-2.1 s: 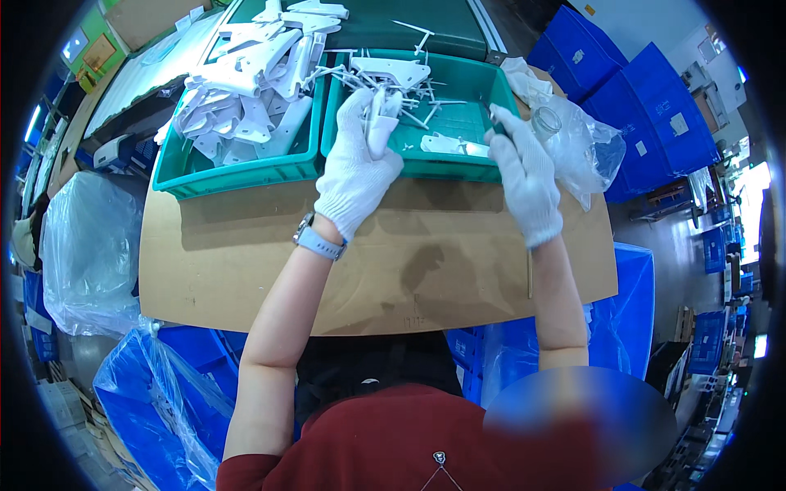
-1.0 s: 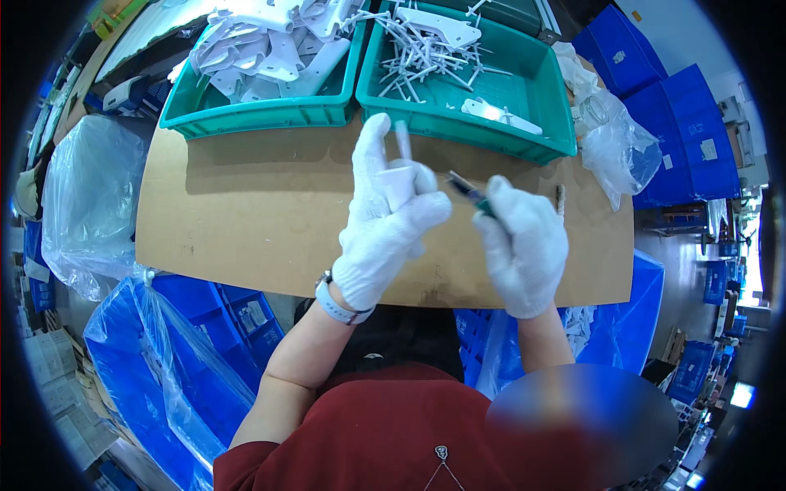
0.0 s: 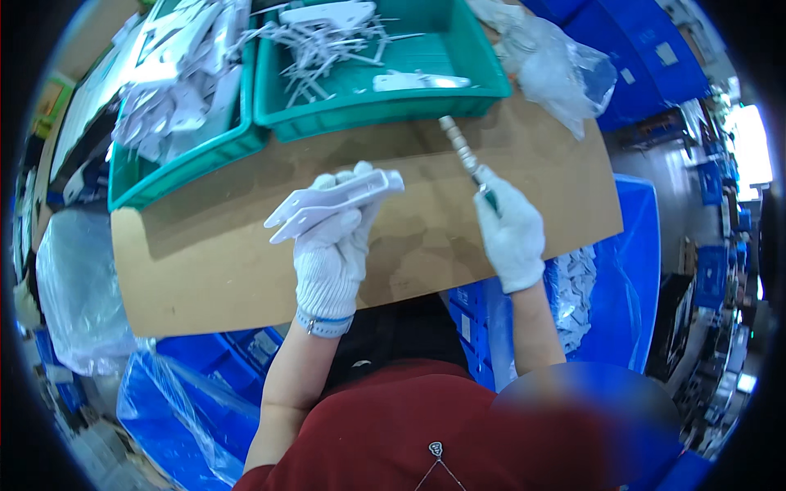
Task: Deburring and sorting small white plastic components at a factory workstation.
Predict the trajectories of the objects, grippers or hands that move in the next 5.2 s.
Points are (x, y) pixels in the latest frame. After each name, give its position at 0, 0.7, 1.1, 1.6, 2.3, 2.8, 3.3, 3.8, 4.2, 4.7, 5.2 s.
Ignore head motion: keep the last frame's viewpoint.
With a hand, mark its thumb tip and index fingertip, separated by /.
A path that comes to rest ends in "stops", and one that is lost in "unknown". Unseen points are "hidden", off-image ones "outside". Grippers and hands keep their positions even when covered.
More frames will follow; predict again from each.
white plastic bracket: (418, 81) (418, 81) (411, 67) (328, 147) (332, 178) (326, 190) (335, 201) (334, 197) (581, 268) hidden hidden
white plastic bracket: (329, 15) (329, 15) (329, 15) (329, 15) (329, 15) (329, 15) (329, 15) (329, 15) (329, 15) (329, 15) (319, 1)
green-handled deburring knife: (488, 196) (519, 86) (469, 122) (360, 208) (308, 220) (348, 219) (498, 199) (491, 195) (652, 233) (560, 93) outside
wooden stick with cloth-wrapped tip: (470, 162) (527, 184) (527, 184) (527, 184) (527, 184) (527, 184) (480, 166) (477, 171) (568, 172) stops
left hand: (350, 221)/(332, 180) (485, 249)/(489, 217) (359, 226)/(372, 195) (351, 190)/(295, 128) (372, 216)/(302, 146) (356, 199)/(279, 145) (340, 211)/(318, 175) (345, 209)/(332, 174) (564, 283)/(569, 252) (330, 227)/(341, 194) (302, 237)/(285, 191)
right hand: (480, 198)/(482, 172) (506, 100)/(506, 75) (439, 83)/(445, 68) (377, 230)/(367, 180) (395, 225)/(357, 190) (404, 221)/(380, 183) (496, 203)/(495, 172) (484, 201)/(484, 175) (631, 210)/(647, 189) (367, 27)/(386, 14) (360, 6)/outside

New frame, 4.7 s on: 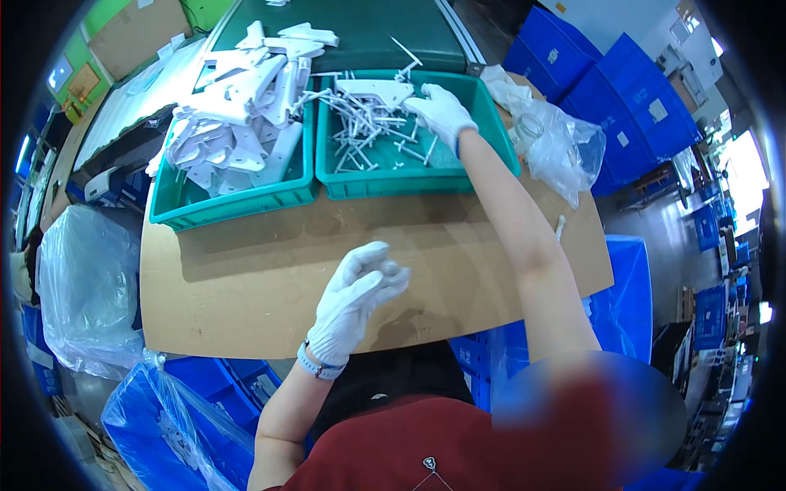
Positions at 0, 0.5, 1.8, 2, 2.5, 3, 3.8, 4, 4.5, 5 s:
white plastic bracket: (377, 91) (383, 85) (375, 254) (369, 257) (345, 272) (369, 264) (472, 267) (564, 264) (618, 293) hidden
green-handled deburring knife: (555, 175) (437, 77) (407, 268) (407, 269) (558, 245) (435, 320) (542, 240) stops
wooden stick with cloth-wrapped tip: (559, 231) (559, 231) (559, 231) (559, 231) (560, 233) (419, 286) (492, 246) stops
left hand: (377, 275)/(384, 250) (353, 281)/(339, 242) (416, 275)/(371, 219) (412, 272)/(365, 215) (328, 277)/(334, 262) (363, 270)/(357, 248) (486, 291)/(481, 263) (504, 304)/(502, 279) (384, 294)/(386, 272) (342, 299)/(337, 270)
right hand: (406, 106)/(419, 94) (413, 95)/(418, 68) (427, 287)/(412, 257) (425, 287)/(413, 257) (541, 256)/(554, 232) (431, 322)/(417, 288) (495, 298)/(494, 262) (572, 291)/(578, 274) (615, 311)/(623, 310) (526, 190)/(530, 174)

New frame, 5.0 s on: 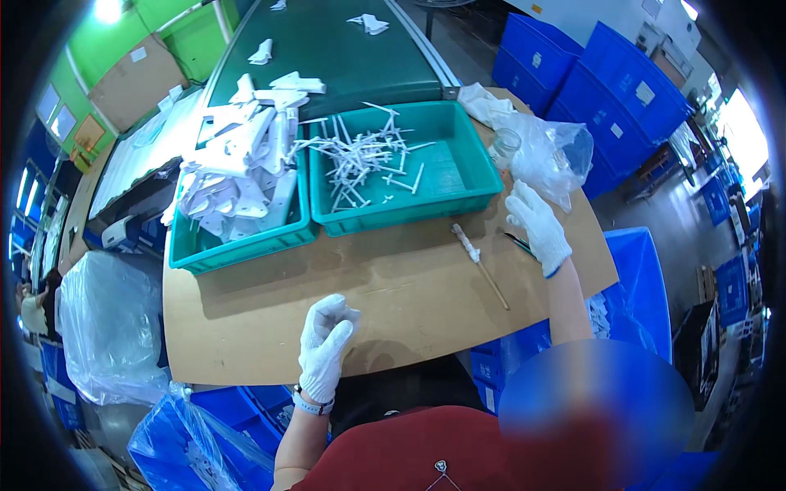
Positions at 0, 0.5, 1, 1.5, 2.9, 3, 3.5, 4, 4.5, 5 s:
small clear glass jar: (504, 150) (499, 147) (536, 196) (563, 205) stops
green plastic tray: (400, 166) (400, 166) (400, 166) (400, 166) (403, 163) (404, 162) (407, 165) (502, 87) (681, 130) (656, 114)
pile of white plastic sprues: (362, 157) (362, 157) (362, 157) (362, 157) (365, 158) (366, 157) (374, 165) (455, 55) (666, 121) (627, 158)
left hand: (345, 324)/(338, 300) (332, 292)/(326, 268) (315, 300)/(309, 280) (326, 301)/(320, 280) (308, 129)/(309, 130) (312, 125)/(314, 125) (347, 133)/(347, 101) (286, 151)/(283, 110) (209, 273)/(206, 243) (213, 287)/(203, 266)
right hand: (509, 201)/(513, 185) (492, 147)/(510, 118) (533, 191)/(537, 163) (524, 184)/(542, 149) (482, 153)/(476, 146) (482, 151)/(479, 147) (488, 160)/(482, 152) (606, 121)/(587, 102) (685, 142)/(704, 146) (637, 140)/(635, 119)

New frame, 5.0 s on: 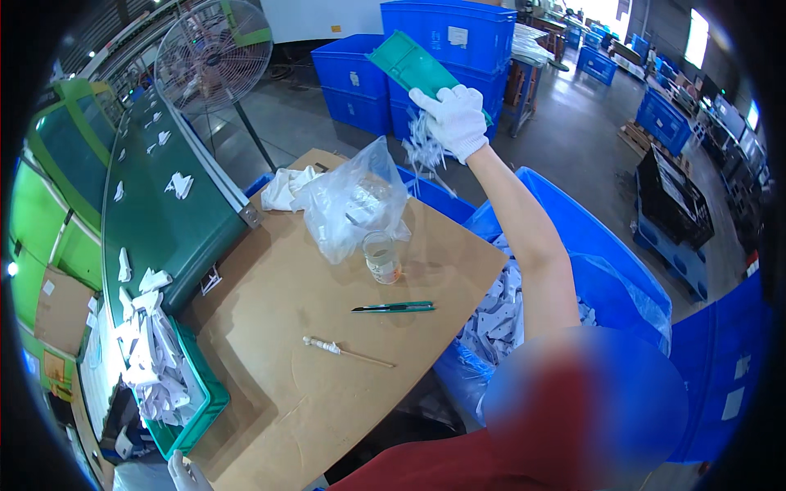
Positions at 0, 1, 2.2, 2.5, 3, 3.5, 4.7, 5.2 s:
wooden stick with cloth-wrapped tip: (345, 351) (345, 351) (345, 351) (345, 351) (345, 351) (332, 339) hidden (261, 428)
small clear glass jar: (382, 258) hidden (387, 253) (351, 235) (347, 247) stops
green plastic tray: (420, 74) (230, 297) (242, 305) stops
left hand: (191, 464)/(178, 454) (248, 436)/(235, 420) (278, 480)/(265, 472) outside/(275, 488) outside outside outside outside
right hand: (432, 112)/(412, 95) (266, 242)/(260, 208) (377, 251)/(371, 218) (340, 230)/(334, 205) (353, 334)/(335, 305) (356, 330)/(349, 324) (269, 422)/(251, 420) (262, 420)/(248, 417)

